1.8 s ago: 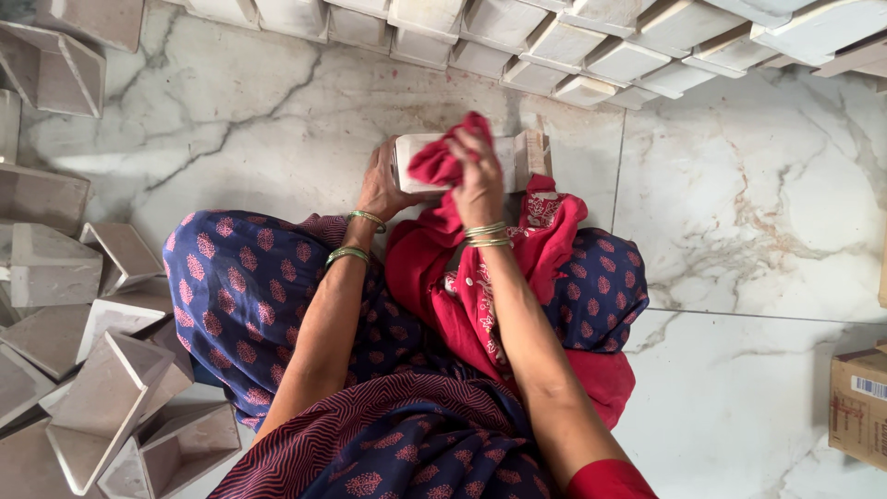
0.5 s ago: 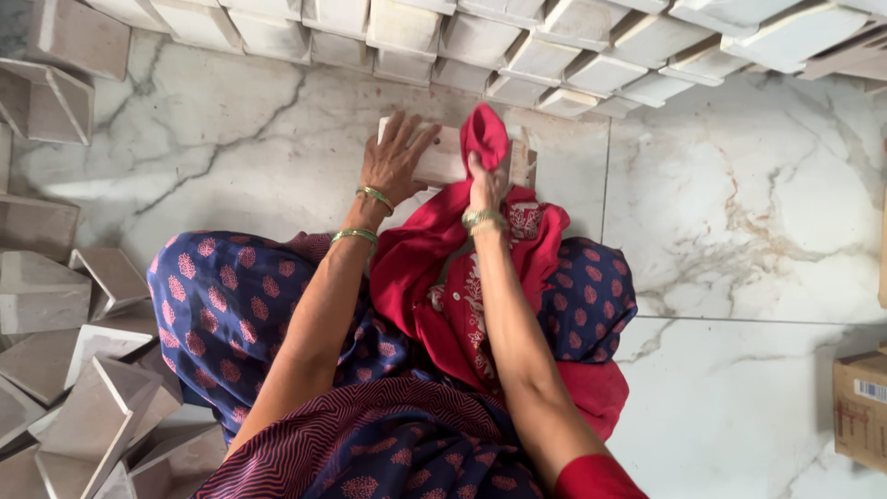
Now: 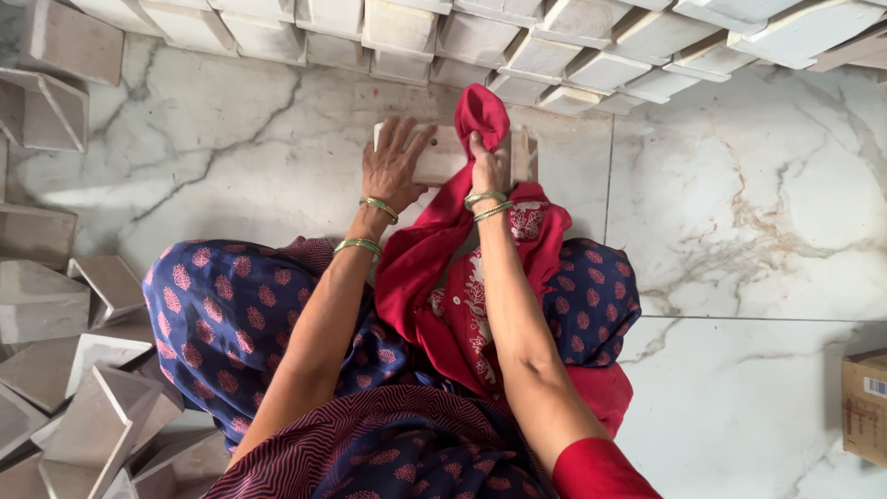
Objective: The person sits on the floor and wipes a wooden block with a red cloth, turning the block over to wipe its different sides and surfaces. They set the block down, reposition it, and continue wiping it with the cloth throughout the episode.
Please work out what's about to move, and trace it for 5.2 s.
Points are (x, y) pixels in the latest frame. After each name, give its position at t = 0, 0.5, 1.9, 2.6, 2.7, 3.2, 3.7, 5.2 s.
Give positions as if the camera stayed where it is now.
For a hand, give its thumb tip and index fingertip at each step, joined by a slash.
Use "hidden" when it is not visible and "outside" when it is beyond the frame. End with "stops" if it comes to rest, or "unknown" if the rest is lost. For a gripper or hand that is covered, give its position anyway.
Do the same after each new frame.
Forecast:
red cloth with white print: (450, 261) (465, 266) (453, 264) (451, 271) (451, 269) (457, 278) (448, 271) (480, 261)
right hand: (475, 134)/(485, 153) (508, 152)/(508, 119) (471, 152)/(471, 124) (473, 167)/(466, 147) (467, 153)/(460, 133) (486, 204)/(481, 181) (459, 165)/(457, 135) (553, 169)/(564, 130)

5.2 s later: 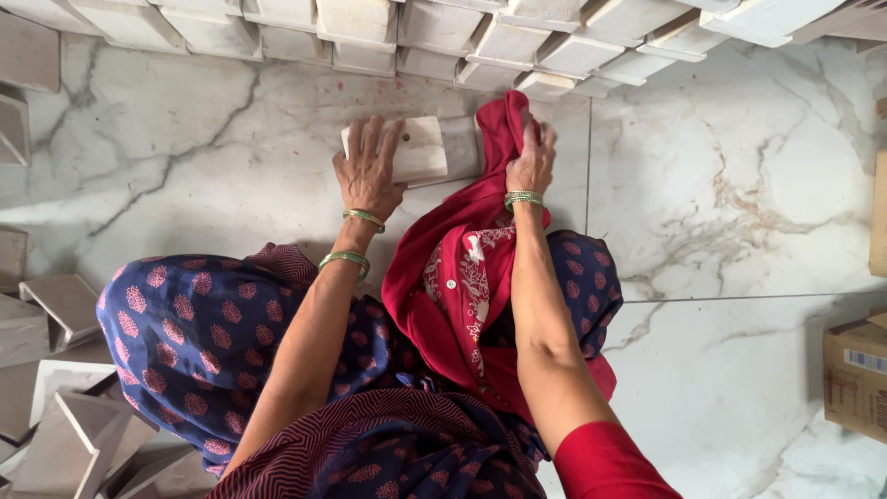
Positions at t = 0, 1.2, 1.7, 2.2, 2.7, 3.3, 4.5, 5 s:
red cloth with white print: (460, 256) (488, 250) (466, 272) (444, 265) (374, 303) (439, 245) (428, 283) (419, 297)
left hand: (401, 188)/(400, 122) (400, 189)/(403, 123) (404, 191)/(403, 123) (418, 189)/(400, 121) (413, 191)/(400, 122) (409, 200)/(420, 184) (427, 239)/(421, 224) (422, 248)/(403, 238)
right hand: (530, 158)/(540, 118) (598, 144)/(608, 122) (506, 201)/(500, 202) (500, 183)/(526, 170) (345, 209)/(346, 198) (498, 212)/(477, 189) (462, 288)/(504, 245) (436, 280)/(482, 229)

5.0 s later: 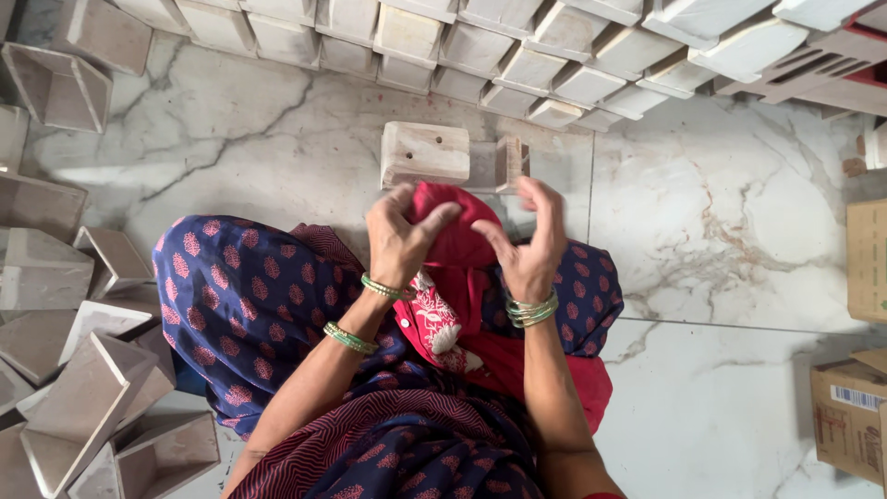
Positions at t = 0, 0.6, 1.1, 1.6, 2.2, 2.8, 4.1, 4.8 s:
red cloth with white print: (446, 256) (481, 258) (605, 342) (476, 271) (423, 270) (423, 270) (434, 278) (420, 274)
left hand: (454, 211)/(436, 205) (503, 258)/(488, 188) (569, 390)/(603, 288) (436, 255)/(442, 244) (412, 170)/(387, 117) (405, 180)/(386, 128) (405, 185)/(384, 122) (401, 171)/(386, 128)
right hand: (466, 234)/(510, 190) (537, 231)/(534, 192) (725, 340)/(822, 269) (498, 159)/(521, 129) (397, 156)/(392, 121) (400, 163)/(399, 129) (429, 160)/(435, 125) (389, 141)/(379, 121)

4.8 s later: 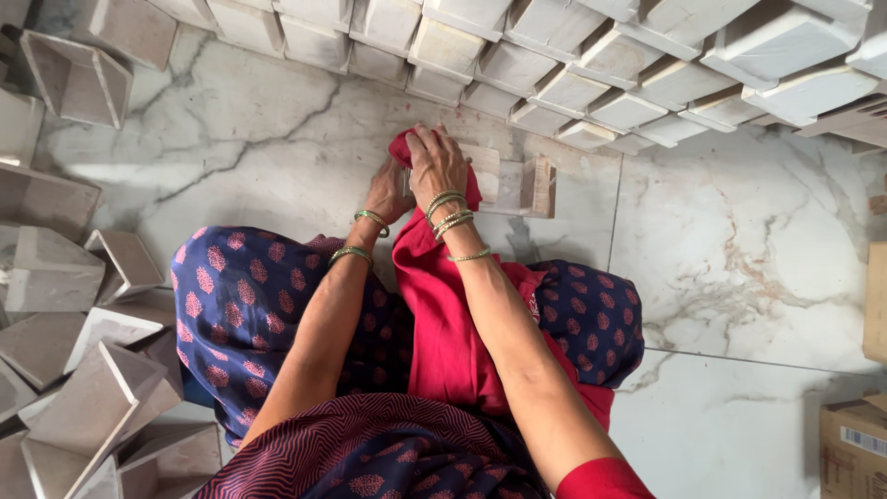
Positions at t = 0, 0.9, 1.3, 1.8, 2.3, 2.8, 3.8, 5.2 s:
red cloth with white print: (441, 298) (446, 299) (447, 302) (450, 304) (462, 308) (412, 289) (421, 297) (420, 291)
left hand: (427, 188)/(415, 142) (430, 194)/(415, 140) (430, 190)/(417, 134) (433, 199)/(415, 135) (416, 191)/(407, 146) (297, 159)/(278, 140) (406, 189)/(401, 169) (399, 172)/(392, 156)
right hand: (418, 158)/(410, 137) (441, 174)/(428, 141) (441, 176)/(436, 140) (461, 183)/(465, 145) (509, 190)/(522, 169) (477, 171)/(483, 155) (463, 144)/(473, 146) (465, 145)/(474, 148)

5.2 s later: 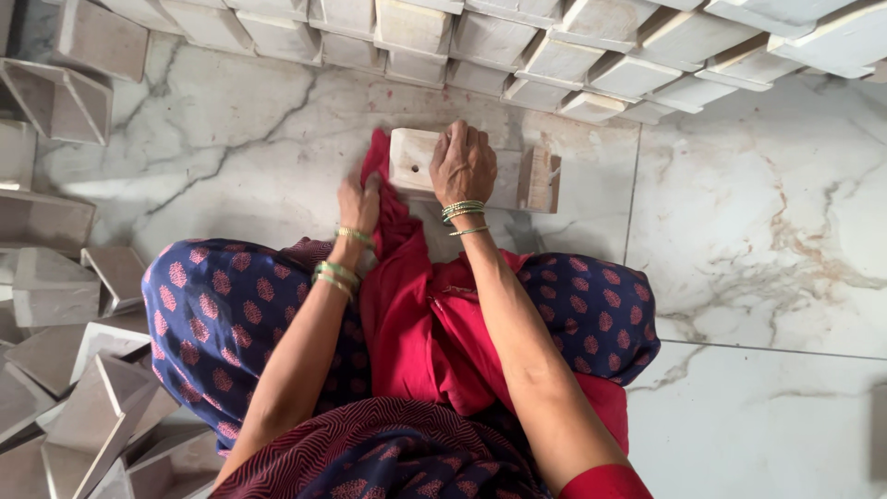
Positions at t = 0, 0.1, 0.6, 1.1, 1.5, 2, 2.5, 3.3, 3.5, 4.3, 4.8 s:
red cloth with white print: (409, 291) (409, 290) (410, 293) (403, 290) (411, 299) (408, 289) (409, 276) (437, 301) (437, 310) (434, 312) (434, 317)
left hand: (377, 168)/(371, 150) (377, 178)/(366, 161) (378, 148)/(372, 129) (382, 124)/(378, 104) (380, 193)/(371, 172) (380, 149)/(377, 130) (383, 166)/(378, 139) (434, 234)/(416, 167) (406, 203)/(372, 117) (416, 197)/(390, 126) (418, 197)/(391, 123)
right hand: (441, 134)/(451, 136) (440, 134)/(450, 136) (441, 134)/(451, 136) (441, 134)/(451, 135) (441, 134)/(451, 135) (443, 133)/(452, 134) (448, 137)/(454, 132) (482, 175)/(494, 144) (454, 160)/(472, 130) (448, 155)/(454, 124) (460, 174)/(461, 139)

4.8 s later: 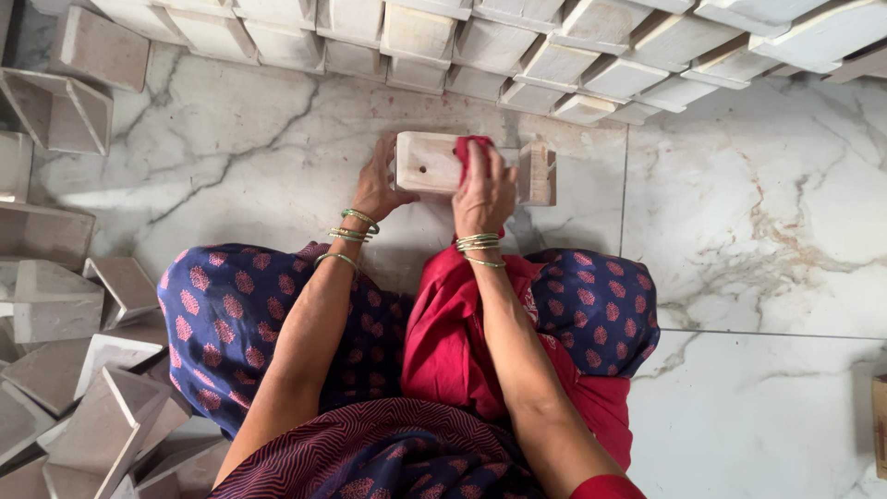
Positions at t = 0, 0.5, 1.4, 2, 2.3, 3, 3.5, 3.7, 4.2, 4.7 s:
red cloth with white print: (448, 312) (444, 321) (453, 307) (459, 307) (481, 301) (471, 301) (477, 314) (480, 306) (473, 314) (468, 307)
left hand: (425, 197)/(397, 126) (423, 185)/(401, 130) (423, 197)/(395, 129) (434, 203)/(405, 128) (471, 208)/(473, 131) (470, 199)/(472, 127) stops
right hand: (467, 173)/(469, 138) (420, 194)/(405, 164) (467, 150)/(462, 120) (506, 190)/(505, 157) (550, 163)/(566, 131) (496, 169)/(496, 134) (505, 211)/(490, 186) (523, 174)/(521, 138) (501, 202)/(495, 172) (493, 166)/(482, 153)

